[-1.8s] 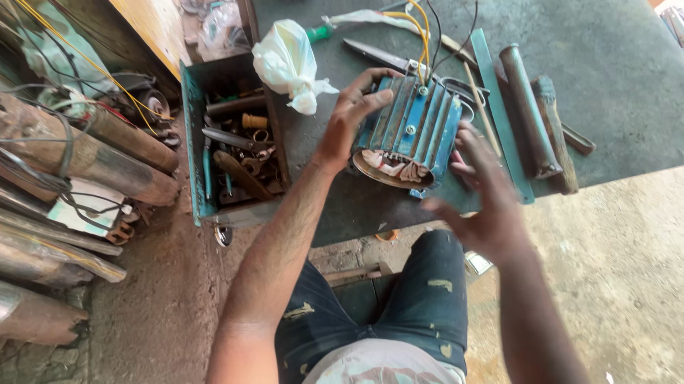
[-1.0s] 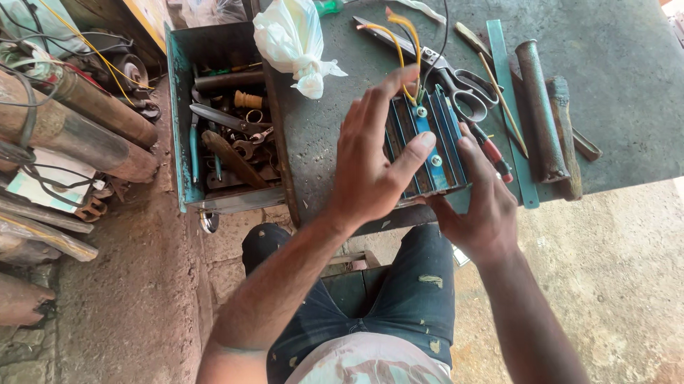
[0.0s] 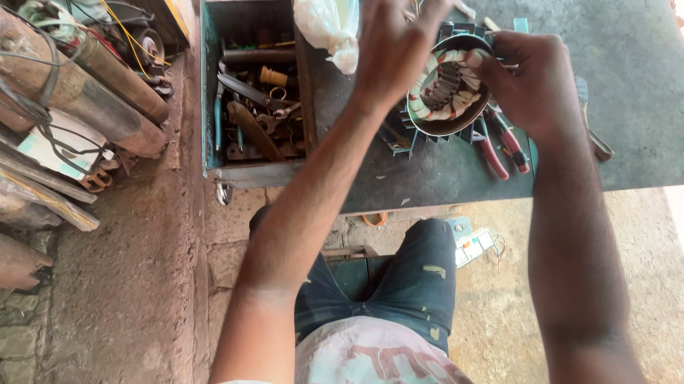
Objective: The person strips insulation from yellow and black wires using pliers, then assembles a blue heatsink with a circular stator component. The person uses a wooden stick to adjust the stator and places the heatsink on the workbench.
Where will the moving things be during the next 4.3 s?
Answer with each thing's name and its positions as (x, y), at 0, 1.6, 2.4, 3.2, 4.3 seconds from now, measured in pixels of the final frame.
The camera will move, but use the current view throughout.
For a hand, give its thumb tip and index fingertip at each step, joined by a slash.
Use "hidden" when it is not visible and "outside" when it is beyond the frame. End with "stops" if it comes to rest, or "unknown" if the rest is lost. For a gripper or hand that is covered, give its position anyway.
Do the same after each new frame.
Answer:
blue finned motor housing with stator and wires: (447, 85) (434, 73) (445, 81) (451, 101) (418, 70)
left hand: outside (452, 71)/(414, 68) (521, 69)/(485, 69) (444, 118)/(508, 39) (410, 14)/(423, 1)
right hand: (472, 57)/(475, 50) (480, 36)/(461, 42) (453, 71)/(456, 55) (473, 78)/(472, 53) (430, 31)/(440, 26)

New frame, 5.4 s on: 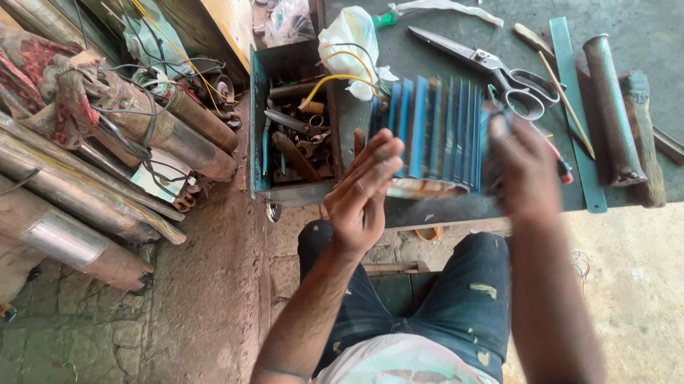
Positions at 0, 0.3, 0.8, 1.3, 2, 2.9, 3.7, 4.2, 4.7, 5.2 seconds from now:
blue finned motor housing with stator and wires: (430, 137) (457, 108) (449, 113) (420, 125) (397, 130) (365, 93) (316, 115) (334, 142) (361, 135) (368, 135)
left hand: (396, 172)/(404, 161) (398, 178)/(403, 158) (389, 174)/(391, 161) (326, 105)/(337, 91) (341, 88)/(352, 71) (365, 96)/(368, 77) (307, 112)/(314, 77) (287, 127)/(306, 86) (316, 107)/(325, 108) (325, 108)/(338, 111)
right hand: (497, 117)/(486, 108) (498, 69)/(507, 77) (483, 78)/(498, 73) (432, 91)/(437, 61) (343, 121)/(369, 77) unknown

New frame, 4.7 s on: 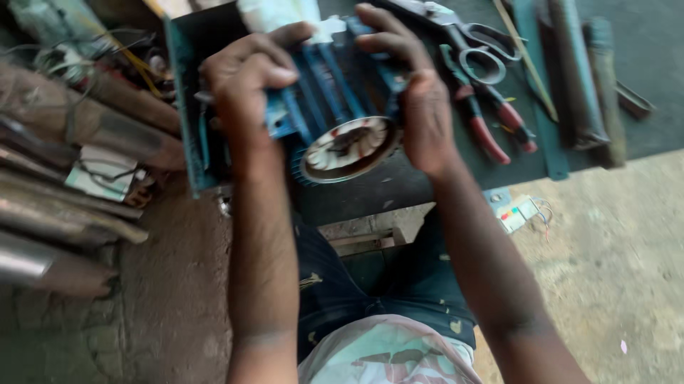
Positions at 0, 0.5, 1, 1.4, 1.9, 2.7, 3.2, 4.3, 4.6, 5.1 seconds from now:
blue finned motor housing with stator and wires: (333, 105) (342, 104) (345, 107) (345, 107) (341, 109) (351, 119) (353, 117) (327, 129) (330, 125) (319, 123)
left hand: (274, 74)/(285, 75) (286, 75)/(302, 77) (290, 81)/(304, 81) (291, 85)/(303, 86) (295, 94)/(304, 98) (304, 108)/(317, 101) (317, 104)/(326, 97) (288, 119)/(286, 117) (276, 112)/(279, 110) (253, 84)/(270, 69)
right hand: (426, 91)/(368, 47) (433, 85)/(376, 51) (434, 93)/(379, 53) (434, 98)/(380, 56) (432, 99)/(374, 71) outside outside outside/(331, 20) (348, 22)/(316, 38) (344, 67)/(299, 46)

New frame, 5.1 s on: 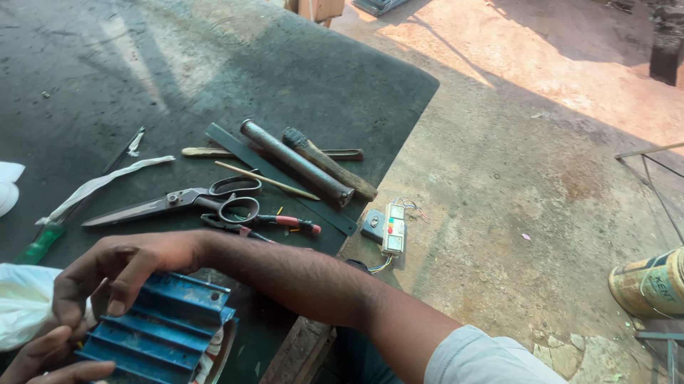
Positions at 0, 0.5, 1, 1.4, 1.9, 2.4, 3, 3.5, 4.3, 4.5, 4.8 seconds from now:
blue finned motor housing with stator and wires: (160, 333) (144, 355) (144, 327) (153, 326) (154, 327) (154, 324) (156, 326) (152, 329) (147, 329) (150, 334) (149, 336)
left hand: (65, 354)/(77, 322) outside outside outside outside outside outside outside outside outside outside
right hand: (122, 305)/(64, 322) (125, 302)/(68, 318) (117, 289)/(68, 305) (121, 285)/(73, 303) (124, 286)/(74, 303) (123, 283)/(78, 301) (124, 282)/(77, 303) (120, 284)/(76, 303) (119, 287)/(79, 303) (116, 290)/(67, 309) (113, 294)/(67, 308)

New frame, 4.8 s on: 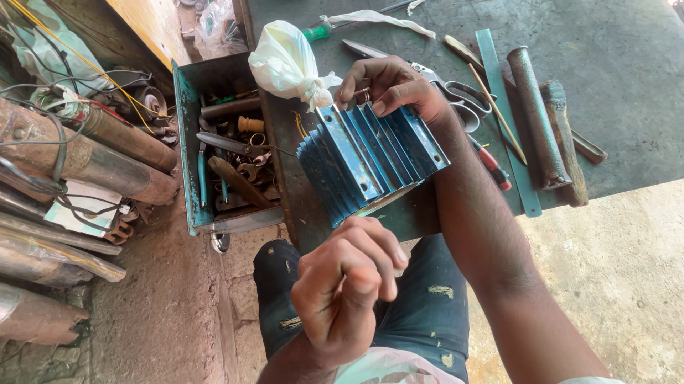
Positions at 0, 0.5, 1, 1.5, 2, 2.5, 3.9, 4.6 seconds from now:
blue finned motor housing with stator and wires: (371, 160) (368, 159) (369, 165) (379, 158) (386, 151) (381, 157) (313, 196) (361, 216)
left hand: (370, 274)/(377, 283) (342, 218)/(318, 203) (288, 135)/(291, 134) (290, 154)/(275, 151) (361, 211)/(305, 145) (371, 215)/(302, 125) (302, 240)/(266, 159) (387, 238)/(374, 156)
right hand: (383, 110)/(348, 95) (379, 111)/(342, 93) (368, 108)/(339, 93) (402, 82)/(378, 63) (401, 91)/(371, 73) (406, 88)/(375, 70) (387, 52)/(337, 69) (417, 35)/(366, 46)

